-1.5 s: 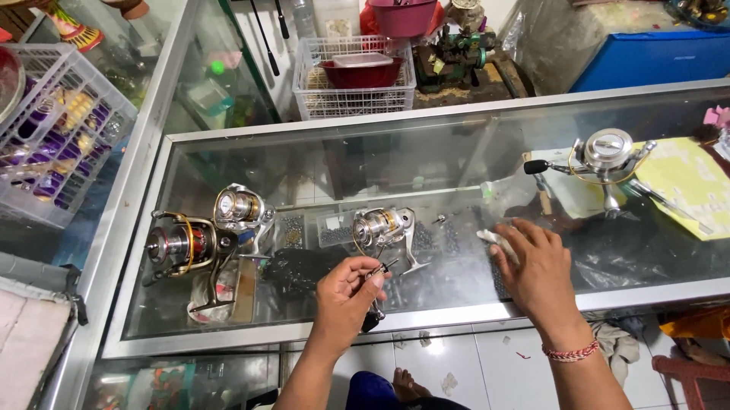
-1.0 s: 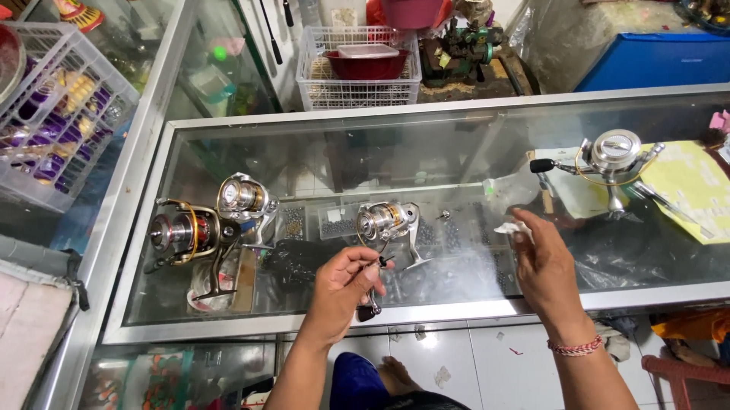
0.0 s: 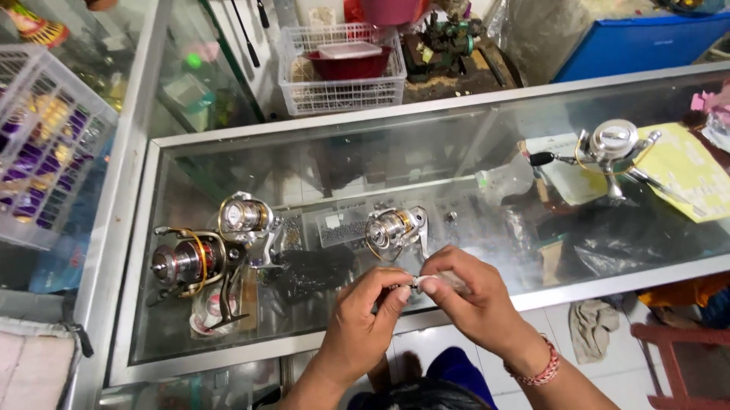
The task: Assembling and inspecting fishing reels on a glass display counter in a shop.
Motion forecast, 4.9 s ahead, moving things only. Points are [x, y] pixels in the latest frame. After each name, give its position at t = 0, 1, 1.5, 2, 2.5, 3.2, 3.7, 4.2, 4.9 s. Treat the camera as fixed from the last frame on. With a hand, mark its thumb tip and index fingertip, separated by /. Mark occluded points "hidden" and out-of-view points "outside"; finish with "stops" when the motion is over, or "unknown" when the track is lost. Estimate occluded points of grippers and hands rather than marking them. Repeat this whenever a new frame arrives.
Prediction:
silver spinning reel body with gold bail: [404, 228] [404, 228] [404, 228] [404, 228] [404, 228] [404, 228] [412, 226] [418, 240] [404, 275]
silver reel crank handle with black knob: [407, 288] [426, 265] [406, 276] [376, 287] [386, 293] [334, 249] [352, 247] [365, 252] [373, 251]
crumpled white cloth: [439, 281] [466, 258] [516, 243] [511, 221] [520, 227] stops
silver reel spool: [383, 231] [383, 231] [383, 231] [383, 231] [383, 231] [383, 231] [409, 212] [428, 227] [424, 268]
round silver drag knob: [375, 236] [375, 236] [375, 236] [375, 236] [375, 236] [375, 236] [408, 208] [434, 220] [439, 267]
left hand: [405, 290]/[412, 279] [431, 272]/[430, 262] [408, 291]/[405, 284] [387, 293]/[377, 283] [396, 305]/[390, 290] [341, 259]/[337, 246] [358, 253]/[356, 243] [371, 244]/[373, 237] [419, 295]/[404, 247]
right hand: [423, 281]/[424, 283] [445, 259]/[442, 261] [500, 240]/[506, 241] [498, 232]/[508, 207] [442, 302]/[440, 279] [425, 279]/[413, 264] [436, 255]/[425, 257] [455, 285]/[442, 294] [450, 262]/[448, 265]

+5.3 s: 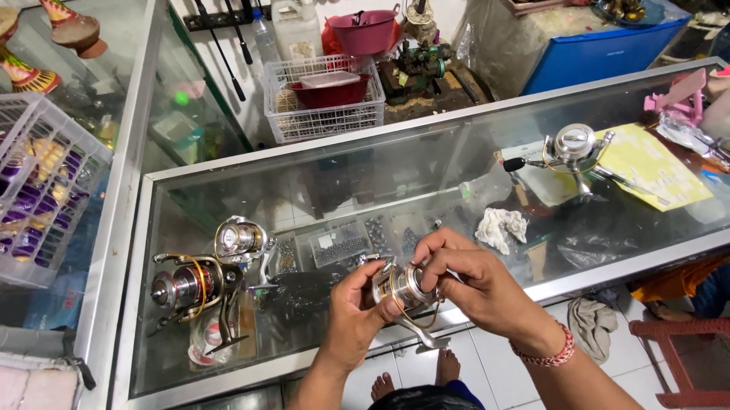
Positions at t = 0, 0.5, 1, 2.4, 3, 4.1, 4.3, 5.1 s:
left hand: [398, 302]/[396, 265] [395, 306]/[401, 268] [401, 309]/[407, 271] [403, 307]/[408, 273] [406, 302]/[402, 270] [400, 297]/[396, 268] [396, 293]/[393, 264] [401, 298]/[399, 268]
right hand: [428, 277]/[426, 294] [429, 280]/[412, 274] [432, 276]/[415, 280] [435, 274]/[416, 269] [433, 284]/[441, 291] [438, 282]/[427, 293] [441, 263]/[434, 265] [432, 276]/[425, 288]

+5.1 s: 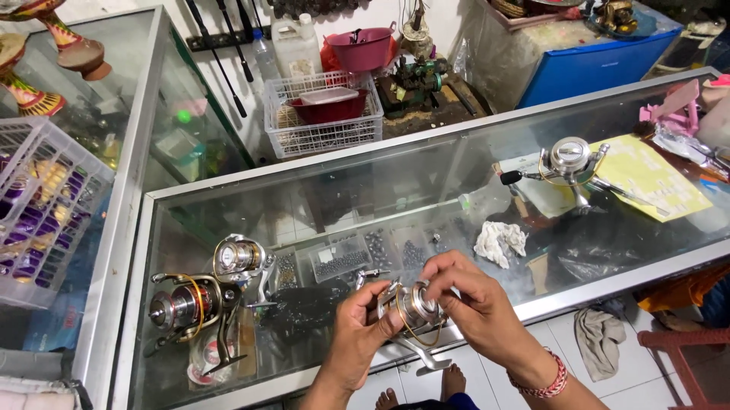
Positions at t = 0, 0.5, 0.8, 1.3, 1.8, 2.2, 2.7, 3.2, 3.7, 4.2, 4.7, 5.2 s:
silver spinning reel body with gold bail: [403, 312] [399, 307] [403, 311] [398, 307] [395, 305] [395, 302] [386, 286] [389, 275] [378, 268] [372, 266] [354, 271] [337, 263]
silver reel spool: [420, 304] [416, 298] [421, 301] [418, 298] [416, 299] [414, 295] [403, 277] [405, 266] [390, 259] [384, 257] [358, 258] [337, 250]
round silver drag knob: [429, 301] [426, 295] [429, 297] [429, 295] [427, 296] [422, 290] [412, 271] [418, 260] [403, 255] [416, 231] [404, 241] hidden
left hand: [403, 315]/[400, 284] [400, 310]/[399, 279] [405, 312]/[407, 282] [403, 309]/[399, 280] [403, 307]/[399, 282] [392, 295]/[397, 277] [378, 268]/[386, 271] [381, 239]/[386, 265] [366, 235]/[366, 265] [362, 228]/[373, 243] [342, 233]/[353, 248] [317, 228]/[336, 236]
right hand: [433, 293]/[426, 305] [434, 297]/[428, 294] [436, 278]/[429, 278] [432, 295]/[426, 293] [430, 295]/[425, 294] [438, 279]/[428, 281] [420, 283]/[411, 271] [424, 263]/[421, 262] [414, 261]/[411, 258] [421, 239]/[417, 235] [414, 248]/[410, 243] [381, 284]/[377, 274]

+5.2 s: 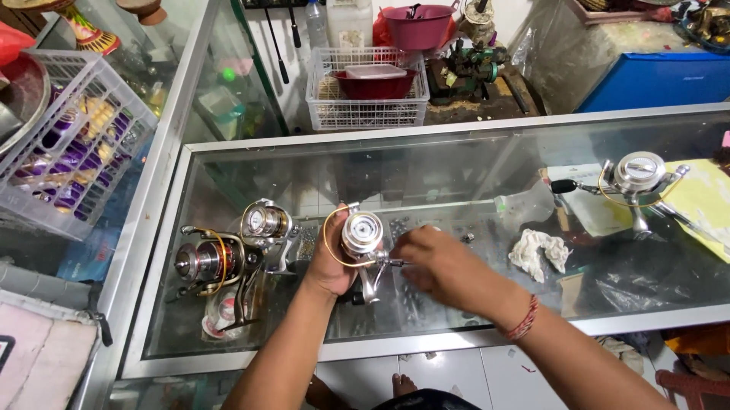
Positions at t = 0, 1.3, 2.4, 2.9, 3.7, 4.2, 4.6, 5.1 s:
silver spinning reel body with gold bail: [360, 246] [350, 244] [373, 268] [377, 274] [374, 269] [371, 269] [375, 268] [390, 263]
silver reel crank handle with black knob: [395, 263] [412, 205] [420, 202] stops
silver reel spool: [363, 233] [351, 230] [381, 257] [396, 268] [481, 263] [514, 212] [493, 215] [484, 221]
left hand: [346, 207]/[364, 218] [330, 205]/[353, 216] [370, 231]/[382, 240] [383, 233]/[382, 254] [378, 233]/[388, 256] [371, 224]/[389, 247] [378, 226]/[391, 246] [390, 225]/[399, 245]
right hand: [403, 276]/[400, 265] [430, 206]/[431, 205] [405, 269]/[400, 250] [384, 288]/[392, 245] [465, 273]/[468, 242] [497, 218]/[507, 197] [477, 226]/[482, 203] [445, 270]/[437, 253]

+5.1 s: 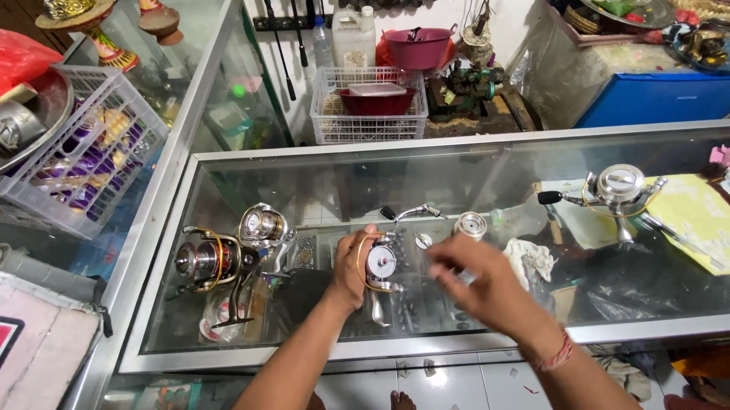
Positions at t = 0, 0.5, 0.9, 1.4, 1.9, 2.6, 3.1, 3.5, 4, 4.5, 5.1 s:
silver spinning reel body with gold bail: [379, 266] [388, 274] [389, 273] [387, 272] [360, 266] [359, 264] [360, 263] [359, 263] [361, 264] [361, 265] [380, 270]
left hand: [379, 230]/[387, 249] [377, 236]/[375, 263] [377, 236]/[373, 262] [374, 235]/[375, 261] [357, 226]/[371, 247] [356, 226]/[372, 250] [357, 224]/[373, 249] [358, 225]/[373, 249] [357, 225]/[372, 248] [358, 225]/[370, 246] [372, 231]/[371, 257]
right hand: [429, 273]/[421, 256] [395, 282]/[392, 265] [392, 278]/[388, 265] [411, 278]/[408, 264] [417, 268]/[419, 266] [405, 263]/[400, 262] [409, 261]/[408, 262] [419, 256]/[412, 256] [424, 261]/[415, 259] [465, 261]/[458, 252] [517, 258]/[520, 239]

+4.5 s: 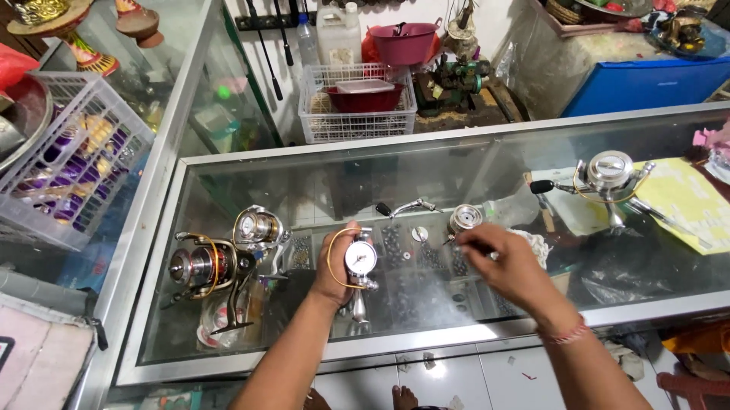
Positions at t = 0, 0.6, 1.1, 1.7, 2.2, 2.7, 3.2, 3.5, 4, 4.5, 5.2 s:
silver spinning reel body with gold bail: [359, 263] [379, 267] [410, 286] [405, 288] [425, 300] [432, 301] [385, 273] [366, 246] [374, 252] [364, 249] [367, 250]
crumpled white cloth: [534, 245] [523, 243] [440, 291] [527, 269] [447, 289] [448, 295] [517, 259] [545, 233] [537, 234] [537, 241] [541, 244]
left hand: [355, 222]/[368, 243] [370, 228]/[369, 254] [399, 247]/[395, 264] [391, 247]/[394, 273] [416, 254]/[417, 285] [423, 256]/[420, 281] [375, 234]/[381, 255] [361, 215]/[364, 225] [373, 213]/[378, 232] [360, 210]/[368, 227] [368, 211]/[376, 228]
right hand: [463, 253]/[456, 245] [514, 248]/[515, 229] [424, 287]/[427, 293] [523, 240]/[526, 238] [454, 297]/[449, 305] [446, 307]/[433, 289] [510, 272]/[506, 255] [534, 242]/[548, 227] [519, 236]/[538, 213] [529, 234]/[536, 219] [414, 264]/[405, 256]

